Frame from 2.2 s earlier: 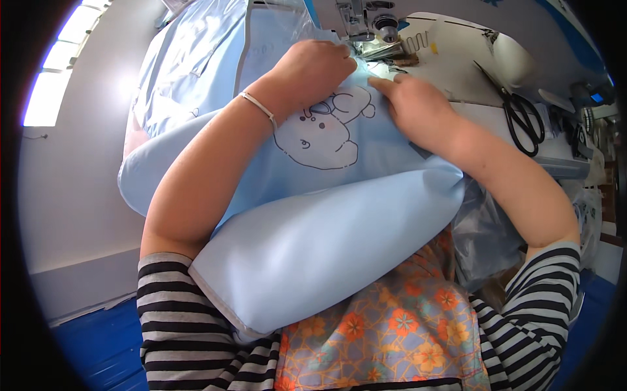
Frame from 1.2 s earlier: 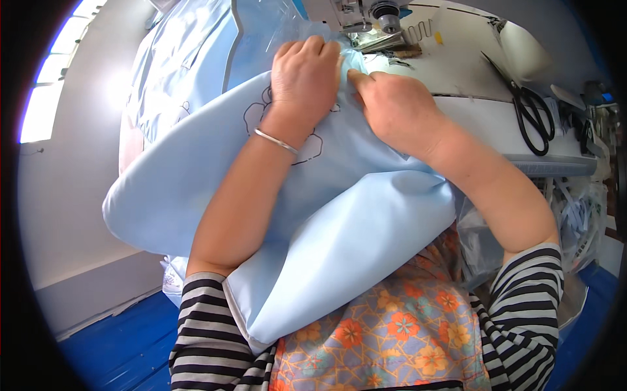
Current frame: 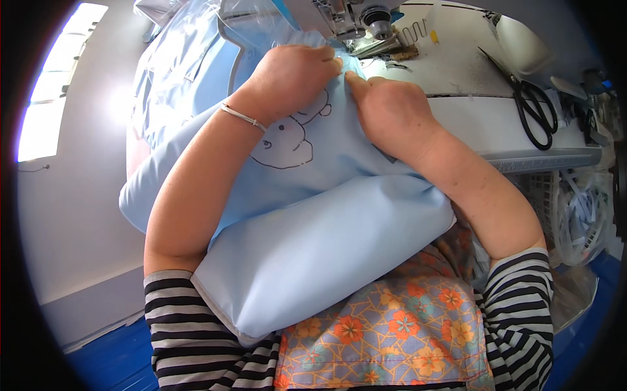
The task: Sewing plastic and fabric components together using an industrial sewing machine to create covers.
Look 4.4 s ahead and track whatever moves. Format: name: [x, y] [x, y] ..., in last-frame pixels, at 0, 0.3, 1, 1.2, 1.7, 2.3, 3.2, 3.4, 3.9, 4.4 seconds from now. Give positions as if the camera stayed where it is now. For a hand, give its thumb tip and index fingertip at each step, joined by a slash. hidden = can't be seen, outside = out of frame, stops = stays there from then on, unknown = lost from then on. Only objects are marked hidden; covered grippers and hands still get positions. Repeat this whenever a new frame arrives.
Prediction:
light blue printed fabric cover: [304, 186] [307, 184] [310, 185] [312, 179] [300, 182] [290, 187] [246, 162] [254, 173] [282, 193] [305, 212]
clear plastic sheet: [269, 29] [277, 49] [268, 40] [280, 37] [264, 25] [274, 36] [162, 22] [186, 200] [222, 171] [242, 154]
left hand: [322, 74]/[333, 67] [338, 89]/[343, 81] [342, 80]/[341, 80] [345, 78]/[346, 79] [319, 75]/[320, 69] [343, 88]/[344, 83] unknown
right hand: [365, 99]/[353, 80] [373, 101]/[359, 84] [379, 100]/[367, 87] [368, 97]/[362, 88] [365, 111]/[363, 92] [354, 100]/[361, 99] [353, 91]/[352, 70] [348, 89]/[350, 73] [352, 92]/[327, 111] [382, 190]/[361, 179]

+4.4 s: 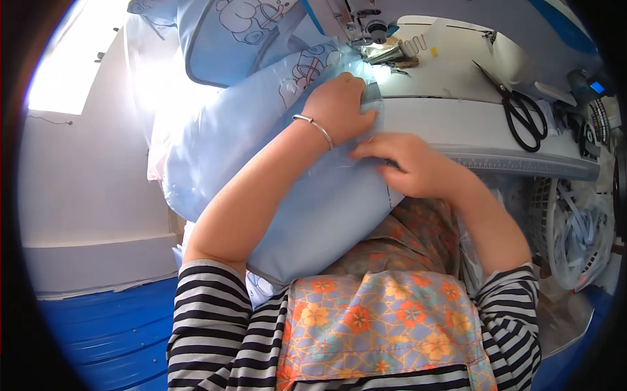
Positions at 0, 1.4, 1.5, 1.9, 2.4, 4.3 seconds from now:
light blue printed fabric cover: [309, 186] [302, 171] [303, 176] [303, 178] [297, 172] [310, 156]
clear plastic sheet: [265, 127] [257, 94] [258, 98] [251, 99] [244, 93] [240, 57]
left hand: [368, 109]/[355, 100] [358, 93]/[368, 73] [358, 90]/[367, 72] [359, 85]/[368, 68] [360, 83]/[360, 66] [320, 67]/[335, 52]
right hand: [377, 171]/[360, 160] [377, 117]/[364, 107] [389, 134]/[375, 120] [412, 185]/[419, 158] [413, 174]/[410, 170] [393, 112]/[381, 99]

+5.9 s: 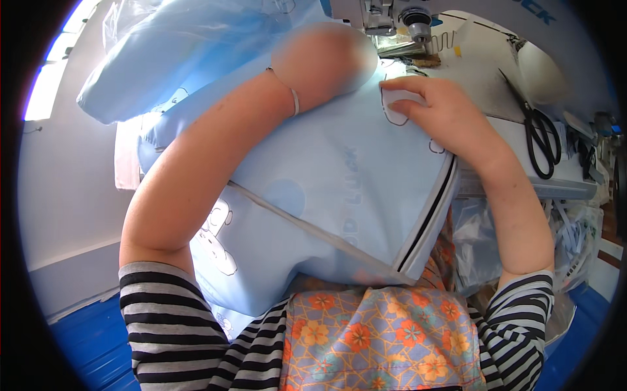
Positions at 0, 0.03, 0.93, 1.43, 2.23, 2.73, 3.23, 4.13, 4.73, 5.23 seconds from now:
light blue printed fabric cover: [299, 171] [299, 171] [297, 160] [300, 160] [309, 165] [317, 174] [311, 163] [268, 140] [256, 142] [195, 144]
clear plastic sheet: [216, 49] [216, 49] [218, 42] [225, 30] [247, 47] [252, 53] [251, 39] outside stops
left hand: [345, 67]/[360, 58] [344, 66]/[358, 56] [327, 52]/[340, 45] [342, 65]/[342, 65] [357, 75]/[359, 74] [360, 76]/[370, 65] [365, 80]/[361, 85] [187, 177]/[176, 161] [143, 160]/[130, 96] [282, 142]/[284, 119]
right hand: [403, 103]/[390, 85] [402, 102]/[390, 84] [390, 101]/[381, 82] [394, 101]/[379, 85] [391, 98]/[381, 84] [393, 92]/[384, 82] [378, 111]/[375, 90] [412, 124]/[386, 96] [310, 236]/[307, 200] [337, 185]/[334, 144]

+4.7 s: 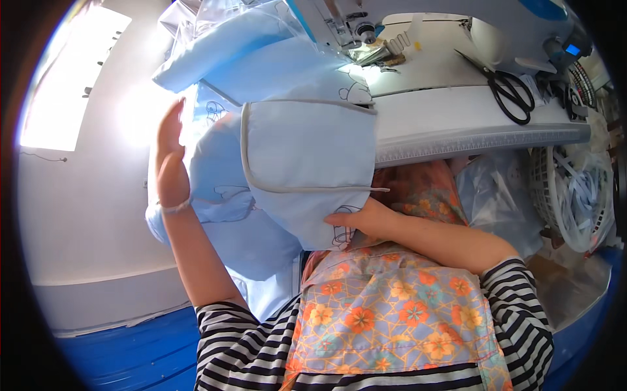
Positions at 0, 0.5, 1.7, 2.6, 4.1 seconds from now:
light blue printed fabric cover: [274, 137] [227, 147] [249, 151] [259, 131] [287, 122]
clear plastic sheet: [245, 34] [245, 34] [224, 180] [310, 191] [317, 134]
left hand: [189, 147]/[180, 102] [295, 141]/[295, 123] [225, 317]/[227, 322] [366, 120]/[348, 104] [292, 160]/[273, 131]
right hand: [327, 220]/[322, 193] [339, 159]/[334, 132] [294, 147]/[284, 122] [345, 196]/[372, 197] [403, 150]/[370, 136]

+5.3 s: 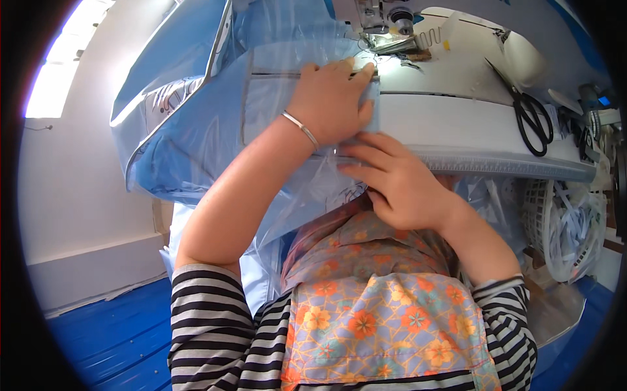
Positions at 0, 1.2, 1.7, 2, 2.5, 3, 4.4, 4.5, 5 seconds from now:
light blue printed fabric cover: [260, 117] [268, 69] [272, 109] [272, 109] [272, 109] [272, 109] [265, 123] [265, 124] [261, 130]
clear plastic sheet: [284, 147] [299, 93] [308, 125] [308, 125] [308, 125] [290, 147] [285, 135] [285, 136] [281, 142]
pale blue ribbon strap: hidden [562, 197] [495, 202] [500, 196] [406, 187] [399, 232] [358, 71] [367, 70] [365, 111]
left hand: [360, 96]/[367, 67] [345, 81]/[365, 55] [489, 203]/[501, 191] [415, 182]/[412, 186] [412, 183]/[412, 186] [390, 234]/[393, 236] [359, 68]/[353, 67] [361, 66]/[356, 65] [354, 84]/[346, 54]
right hand: [364, 186]/[347, 174] [571, 206]/[571, 204] [507, 212]/[505, 201] [556, 210]/[550, 219] [431, 182]/[426, 180] [354, 167]/[341, 162] [391, 127]/[384, 115] [387, 94]/[382, 81] [381, 98]/[373, 88]

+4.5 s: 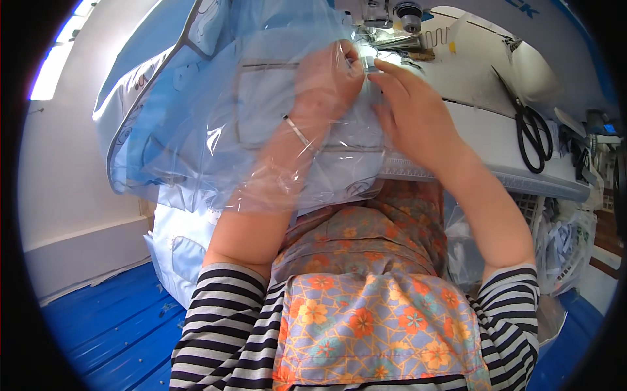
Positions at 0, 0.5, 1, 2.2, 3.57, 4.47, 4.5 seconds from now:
light blue printed fabric cover: [250, 117] [245, 124] [240, 118] [247, 109] [253, 102] [251, 110] [251, 110]
clear plastic sheet: [269, 132] [265, 138] [266, 133] [267, 120] [278, 108] [271, 116] [271, 116]
pale blue ribbon strap: [362, 66] [357, 110] [371, 175] [366, 161] [377, 156] [366, 150] [366, 151]
left hand: [356, 61]/[351, 59] [347, 80]/[341, 48] [370, 88]/[385, 78] [352, 83]/[367, 55] [363, 76]/[368, 56] [356, 105]/[358, 95] [357, 102]/[361, 94]
right hand: [382, 95]/[378, 81] [375, 98]/[368, 87] [379, 103]/[371, 94] [395, 67]/[386, 53] [418, 38]/[422, 29] [392, 158]/[374, 126] [390, 158]/[372, 125]

